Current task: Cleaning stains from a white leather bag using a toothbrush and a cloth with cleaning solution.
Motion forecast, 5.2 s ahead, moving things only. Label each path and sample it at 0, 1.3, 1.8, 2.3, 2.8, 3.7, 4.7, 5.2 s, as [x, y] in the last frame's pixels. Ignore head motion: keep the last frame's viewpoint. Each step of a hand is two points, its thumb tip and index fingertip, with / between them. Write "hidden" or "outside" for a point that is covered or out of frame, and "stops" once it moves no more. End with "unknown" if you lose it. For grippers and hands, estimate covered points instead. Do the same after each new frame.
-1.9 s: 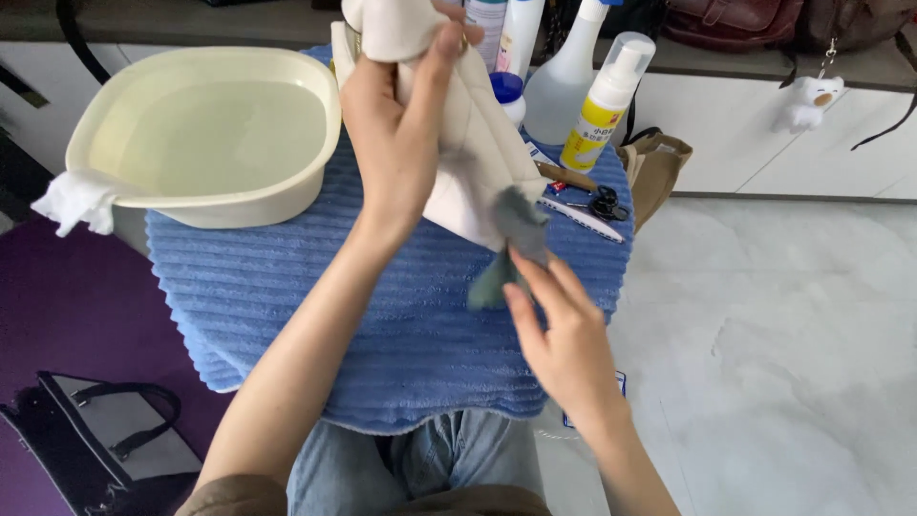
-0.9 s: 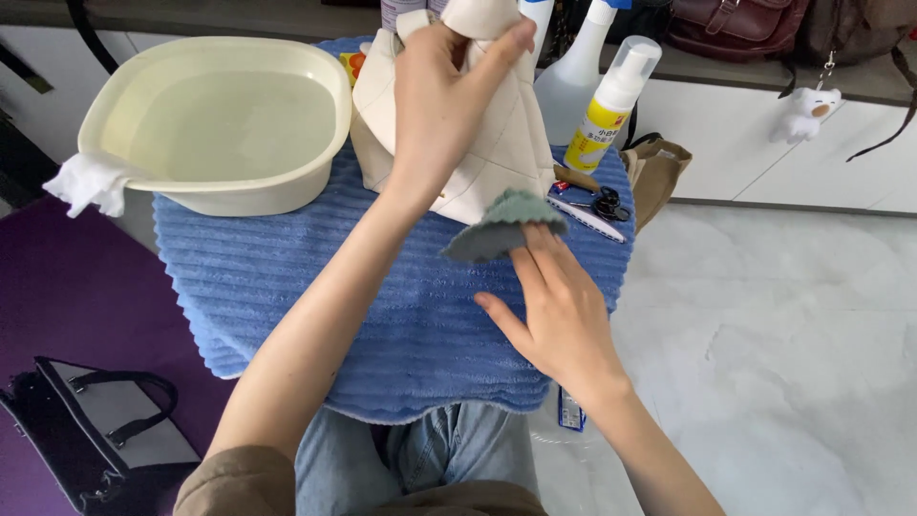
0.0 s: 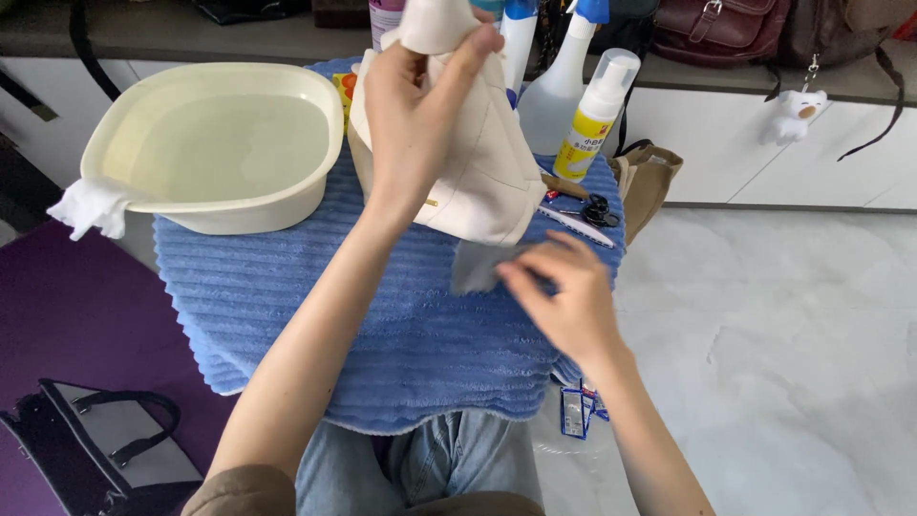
white quilted leather bag: [466, 143] [418, 215] [371, 191] [386, 196] [379, 191] [374, 211] [384, 203] [384, 188]
green and grey cloth: [484, 267] [528, 213] [416, 238] [477, 151] [459, 216] [452, 150] [490, 222] [365, 289]
left hand: [489, 37]/[495, 41] [376, 30]/[445, 54] [310, 29]/[309, 30] [322, 36]/[323, 30] [289, 38]/[300, 38] [290, 61]/[300, 74] [284, 48]/[300, 62] [296, 39]/[302, 52]
right hand: [499, 269]/[504, 273] [534, 257]/[573, 166] [452, 284]/[416, 260] [500, 193]/[473, 150] [489, 248]/[456, 225] [462, 158]/[465, 121] [508, 255]/[487, 228] [373, 354]/[391, 314]

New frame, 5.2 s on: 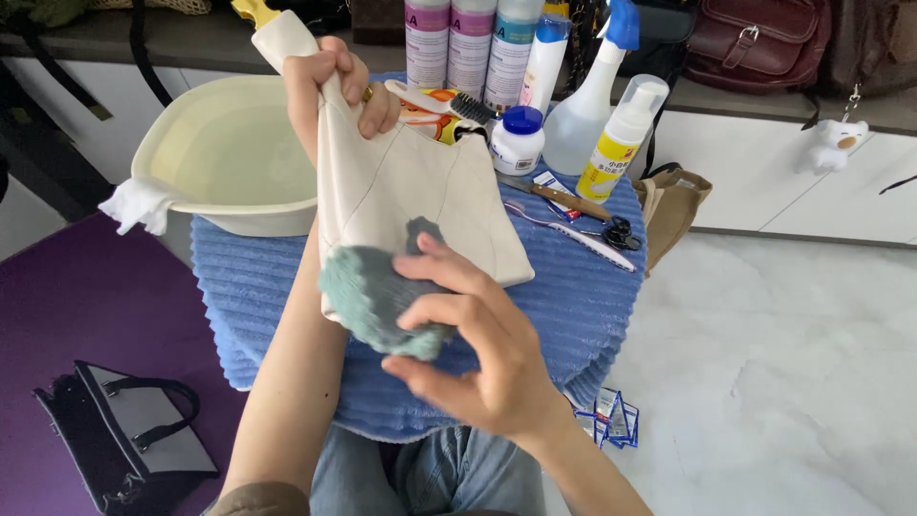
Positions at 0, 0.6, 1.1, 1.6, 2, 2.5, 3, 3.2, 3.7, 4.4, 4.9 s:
white quilted leather bag: [408, 201] [419, 195] [455, 161] [469, 147] [463, 138] [458, 131] [504, 145] [486, 137] [479, 142] [456, 135] [450, 119]
green and grey cloth: [384, 297] [517, 264] [500, 247] [588, 143] [514, 254] [535, 129] [597, 158] [529, 233] [602, 26] [464, 215] [466, 171]
left hand: [337, 61]/[342, 72] [352, 51]/[348, 76] [405, 40]/[391, 34] [448, 63]/[412, 57] [420, 55]/[372, 41] [452, 66]/[380, 36] [493, 105]/[424, 52] [461, 83]/[407, 45] [454, 73]/[419, 37] [395, 64]/[379, 38] [396, 70]/[384, 49]
right hand: [387, 359]/[407, 322] [514, 295]/[535, 277] [510, 257]/[505, 252] [607, 187]/[608, 136] [511, 275]/[504, 263] [508, 175]/[540, 109] [570, 166]/[580, 167] [513, 230]/[523, 243] [576, 112]/[579, 35] [491, 256]/[478, 258] [510, 151]/[479, 105]

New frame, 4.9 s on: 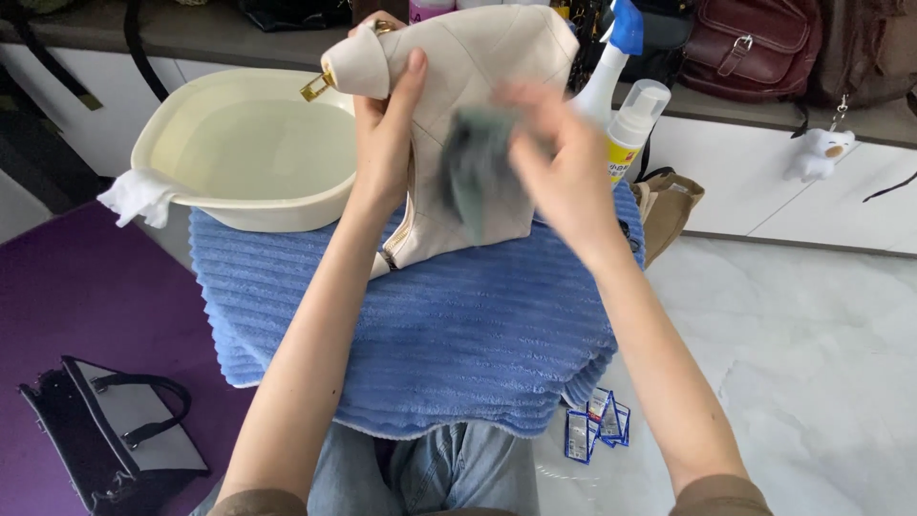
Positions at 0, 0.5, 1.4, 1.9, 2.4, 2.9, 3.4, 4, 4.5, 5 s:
white quilted leather bag: [466, 107] [465, 111] [477, 128] [492, 132] [460, 135] [453, 109] [466, 123] [459, 120] stops
green and grey cloth: [480, 161] [436, 159] [416, 76] [412, 250] [516, 53] [478, 206] [596, 91] [529, 193] [561, 91] [533, 187]
left hand: [416, 56]/[402, 36] [386, 48]/[385, 28] [365, 46]/[396, 25] [385, 58]/[421, 39] [447, 70]/[414, 32] [411, 54]/[393, 37] [415, 58]/[390, 33] [409, 52]/[387, 35] [417, 59]/[395, 39] [419, 60]/[398, 43]
right hand: [525, 142]/[496, 95] [444, 193]/[422, 147] [422, 116]/[401, 86] [419, 255]/[399, 261] [504, 91]/[506, 40] [484, 211]/[470, 196] [571, 94]/[593, 98] [500, 200]/[521, 206] [531, 84]/[530, 56] [496, 170]/[539, 141]

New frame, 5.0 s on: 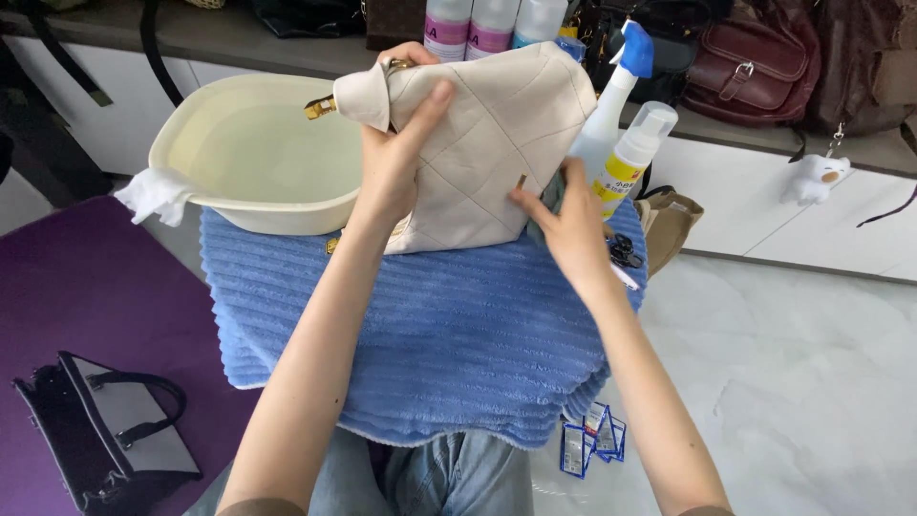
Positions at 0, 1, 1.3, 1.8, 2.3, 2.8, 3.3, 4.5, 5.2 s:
white quilted leather bag: [477, 146] [469, 163] [482, 164] [464, 158] [505, 187] [524, 272] [493, 254] stops
green and grey cloth: [545, 208] [490, 98] [586, 105] [507, 96] [628, 213] [609, 347] [642, 249] [523, 309] [450, 189]
left hand: [447, 87]/[427, 70] [389, 139]/[401, 129] [387, 132]/[395, 130] [382, 143]/[390, 141] [417, 165]/[417, 158] [490, 328]/[473, 298] [505, 398]/[507, 318] [509, 391]/[497, 332] [508, 390]/[492, 330]
right hand: [510, 190]/[552, 163] [433, 162]/[428, 91] [590, 137]/[592, 86] [443, 179]/[438, 106] [640, 239]/[655, 187] [665, 319]/[624, 275] [637, 272]/[645, 233] [539, 318]/[520, 335] [410, 226]/[421, 198]

